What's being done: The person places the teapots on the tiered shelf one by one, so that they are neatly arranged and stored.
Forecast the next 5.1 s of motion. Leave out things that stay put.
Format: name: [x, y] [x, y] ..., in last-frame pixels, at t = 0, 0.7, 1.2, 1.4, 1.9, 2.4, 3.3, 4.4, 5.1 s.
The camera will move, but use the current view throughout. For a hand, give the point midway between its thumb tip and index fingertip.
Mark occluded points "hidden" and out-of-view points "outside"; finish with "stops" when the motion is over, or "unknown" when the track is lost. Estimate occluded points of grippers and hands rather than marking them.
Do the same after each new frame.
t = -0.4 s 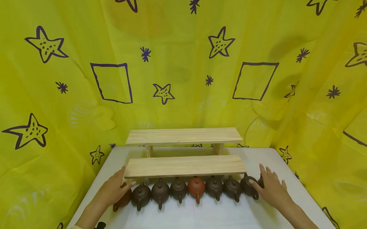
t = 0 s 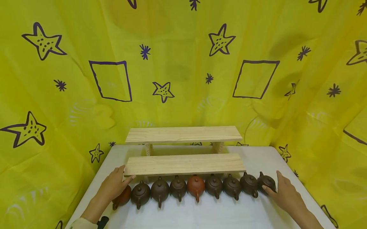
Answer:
dark brown clay teapot: [266, 184] [266, 184] [266, 184] [266, 184] [266, 182] [263, 168] [244, 131] [231, 128] [231, 128]
right hand: [273, 180] [275, 195] [274, 195] [274, 194] [275, 192] [273, 179] [253, 141] [238, 135] [243, 142]

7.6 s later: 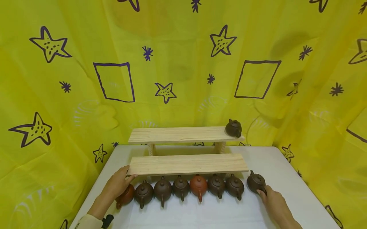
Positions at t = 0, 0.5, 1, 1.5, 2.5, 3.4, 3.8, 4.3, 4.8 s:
dark brown clay teapot: [256, 183] [262, 169] [249, 155] [228, 141] [218, 129] stops
right hand: [264, 193] [270, 180] [259, 168] [237, 152] [223, 135] [225, 139] [237, 149] [245, 184] [240, 198]

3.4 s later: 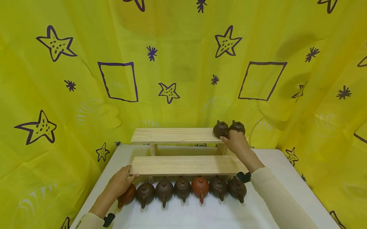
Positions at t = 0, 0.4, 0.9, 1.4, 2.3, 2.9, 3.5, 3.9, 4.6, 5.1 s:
dark brown clay teapot: [237, 188] [237, 188] [237, 188] [237, 188] [238, 189] [238, 192] [236, 185] [227, 160] [208, 136] [205, 133]
right hand: [228, 141] [240, 151] [248, 187] [242, 200] [244, 202] [245, 204] [246, 199] [237, 173] [215, 146] [210, 140]

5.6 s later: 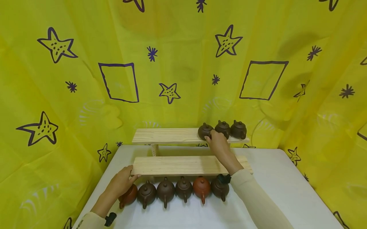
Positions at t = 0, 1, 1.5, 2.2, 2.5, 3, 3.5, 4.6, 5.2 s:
dark brown clay teapot: [220, 188] [220, 188] [220, 188] [220, 188] [220, 188] [221, 191] [221, 193] [204, 156] [189, 134]
right hand: [210, 138] [215, 147] [228, 185] [229, 200] [227, 200] [228, 203] [229, 206] [212, 170] [195, 144]

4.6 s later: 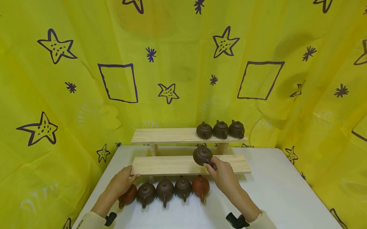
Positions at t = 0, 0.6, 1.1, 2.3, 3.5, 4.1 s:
dark brown clay teapot: [202, 155] [187, 134] stops
right hand: [211, 168] [194, 143] [190, 140] [191, 142] [216, 201] [209, 199]

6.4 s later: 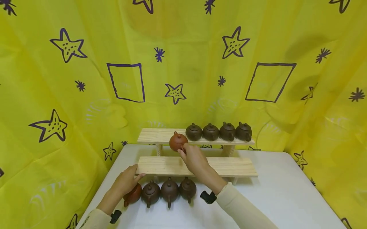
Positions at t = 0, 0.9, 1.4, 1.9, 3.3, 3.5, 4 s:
red-orange clay teapot: [178, 142] [175, 133] stops
right hand: [184, 154] [178, 142] [177, 140] [178, 140] [197, 200] [195, 203] [193, 202]

